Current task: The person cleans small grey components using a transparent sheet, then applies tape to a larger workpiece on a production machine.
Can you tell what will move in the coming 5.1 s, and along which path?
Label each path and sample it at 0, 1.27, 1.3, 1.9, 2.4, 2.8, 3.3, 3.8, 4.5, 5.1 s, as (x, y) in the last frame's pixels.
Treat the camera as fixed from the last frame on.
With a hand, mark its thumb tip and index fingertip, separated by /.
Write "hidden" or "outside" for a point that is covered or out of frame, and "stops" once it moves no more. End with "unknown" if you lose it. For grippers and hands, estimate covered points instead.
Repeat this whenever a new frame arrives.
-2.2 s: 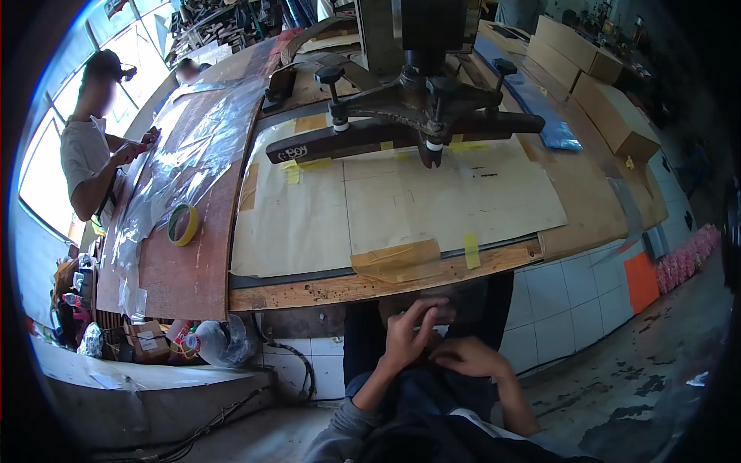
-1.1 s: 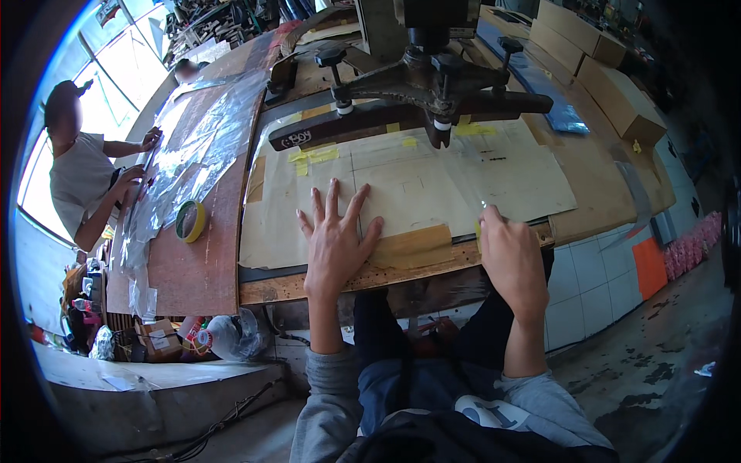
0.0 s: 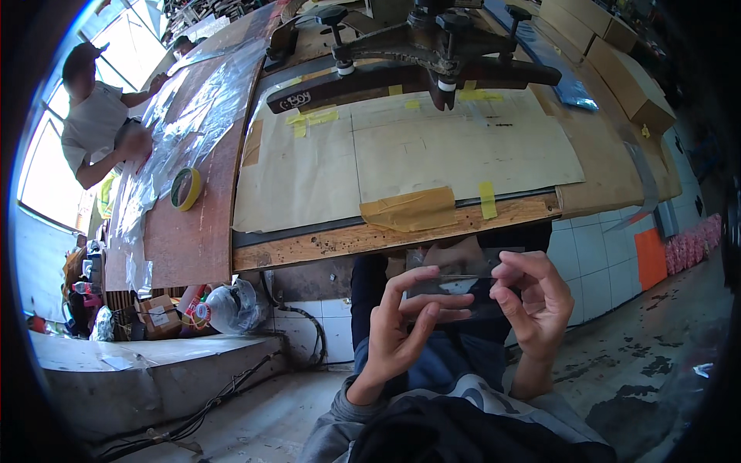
transparent plastic sheet: (461, 284) (470, 265) (473, 265) (478, 255) (476, 250) (463, 250) (443, 209) (440, 219) (450, 219) (438, 194)
left hand: (432, 302)/(433, 272) (421, 265)/(424, 257) (420, 263)/(422, 254) (471, 303)/(469, 259) (424, 214)/(420, 204) (413, 173)/(417, 169) (457, 279)/(432, 244) (465, 279)/(439, 250) (454, 281)/(457, 265) (448, 235)/(444, 206)
right hand: (494, 292)/(505, 254) (520, 244)/(522, 224) (525, 243)/(530, 222) (533, 249)/(519, 226) (547, 247)/(545, 194) (542, 199)/(552, 169) (475, 138)/(468, 130) (472, 152)/(471, 144) (461, 157)/(455, 142) (445, 132)/(455, 111)

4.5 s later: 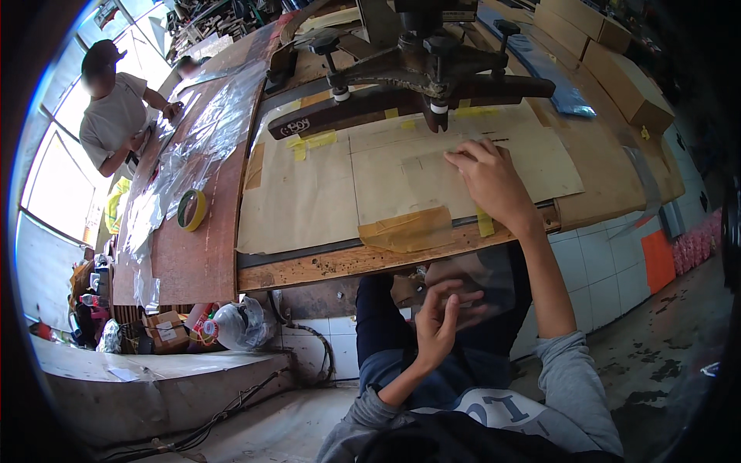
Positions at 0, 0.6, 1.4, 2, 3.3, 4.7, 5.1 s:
transparent plastic sheet: (449, 237) (437, 213) (440, 212) (441, 211) (428, 232) (438, 236) (437, 236)
left hand: (455, 298)/(458, 282) (446, 253)/(441, 225) (438, 235)/(431, 209) (443, 234)/(435, 207) (431, 336)/(439, 326) (426, 318)/(428, 315) (427, 318)/(432, 308)
right hand: (459, 175)/(452, 160) (442, 150)/(453, 128) (441, 168)/(457, 142) (457, 188)/(469, 157) (415, 344)/(408, 329) (421, 343)/(424, 343) (422, 343)/(424, 342)

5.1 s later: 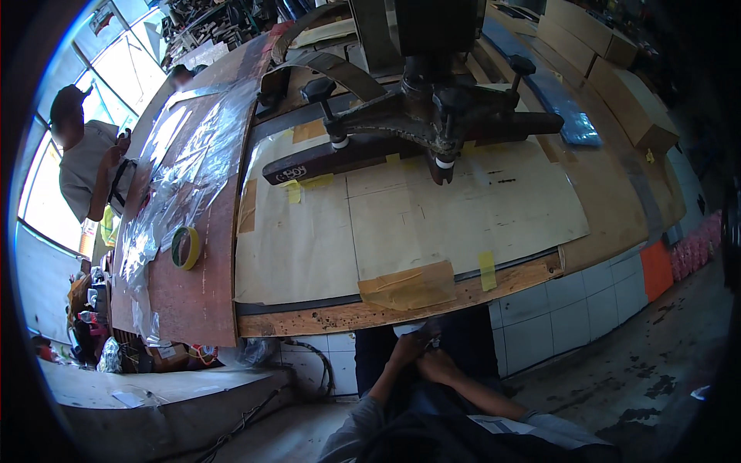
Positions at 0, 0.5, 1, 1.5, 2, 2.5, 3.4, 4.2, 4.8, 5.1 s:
transparent plastic sheet: (438, 260) (440, 258) (439, 250) (439, 248) (436, 259) (437, 263) (449, 325) (449, 345) (446, 346) (439, 346)
left hand: (427, 341)/(432, 332) (429, 338)/(432, 333) (427, 336)/(430, 333) (445, 360)/(451, 351) (396, 270)/(393, 242) (397, 272)/(391, 251) (426, 349)/(419, 320) (415, 347)/(421, 344) (415, 352)/(418, 354) (401, 347)/(406, 349)
right hand: (422, 366)/(423, 365) (421, 361)/(424, 360) (425, 359)/(429, 356) (427, 324)/(456, 280) (453, 290)/(456, 266) (491, 340)/(488, 321) (471, 336)/(480, 313) (480, 341)/(483, 326) (482, 335)/(480, 329) (484, 336)/(482, 331)

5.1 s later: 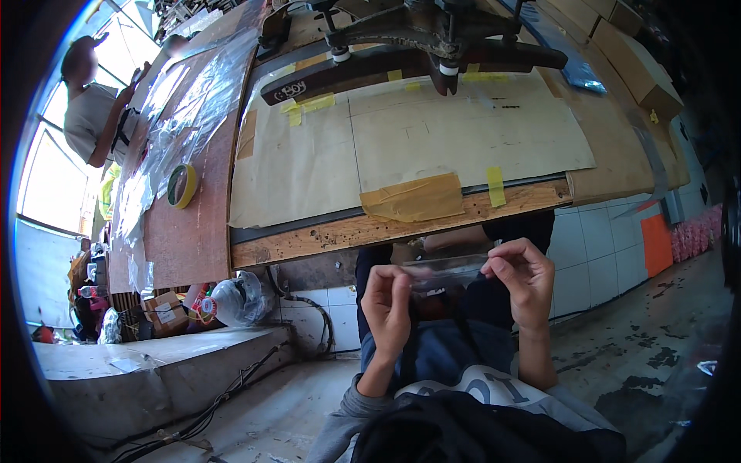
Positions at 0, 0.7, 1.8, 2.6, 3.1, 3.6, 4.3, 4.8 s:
transparent plastic sheet: (446, 272) (602, 401) (496, 277) (463, 214) (460, 204) (460, 205) (459, 199) (459, 194)
left hand: (404, 275)/(410, 278) (416, 249)/(426, 243) (484, 327)/(495, 282) (471, 275)/(446, 236) (466, 267)/(430, 225) (463, 268)/(428, 225) (465, 262)/(430, 218) (468, 254)/(431, 209)
right hand: (494, 260)/(492, 254) (622, 358)/(618, 355) (528, 181)/(523, 117) (474, 133)/(481, 117) (472, 127)/(479, 114) (470, 123)/(477, 109) (469, 118)/(472, 100) (469, 116)/(469, 97)

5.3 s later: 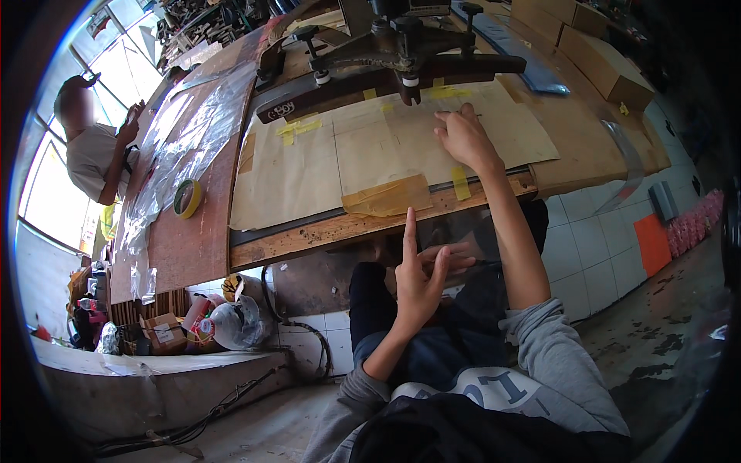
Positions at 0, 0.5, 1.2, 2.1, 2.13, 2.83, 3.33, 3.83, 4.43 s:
left hand: (445, 247)/(407, 210) (442, 247)/(404, 209) (441, 248)/(403, 210) (447, 252)/(410, 213) (447, 252)/(410, 213) (443, 251)/(407, 213) (442, 254)/(407, 216) (441, 256)/(406, 218) (437, 278)/(412, 242)

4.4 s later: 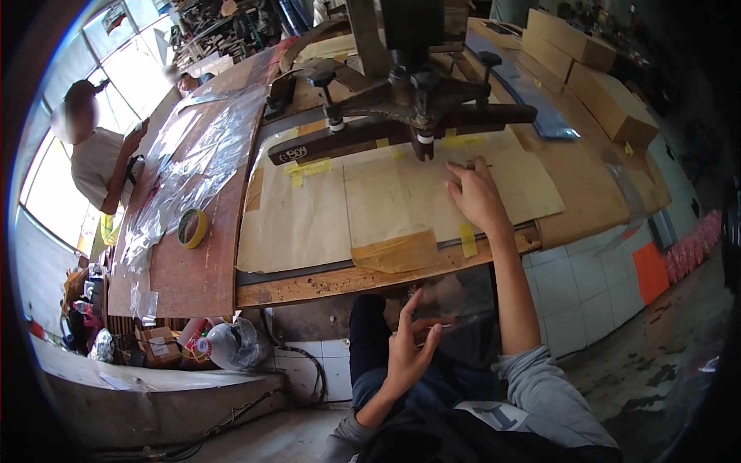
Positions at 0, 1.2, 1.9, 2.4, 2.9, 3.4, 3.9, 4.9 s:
left hand: (439, 325)/(417, 289) (258, 288)/(247, 274) (268, 281)/(254, 271) (214, 271)/(204, 257) (193, 251)/(188, 236) (201, 255)/(188, 237) (199, 257)/(188, 241) (195, 257)/(183, 242)
right hand: (450, 184)/(450, 164) (465, 180)/(464, 161) (456, 187)/(466, 166) (455, 190)/(463, 168) (453, 191)/(463, 169) (455, 190)/(465, 169) (453, 191)/(460, 168) (454, 197)/(462, 174)

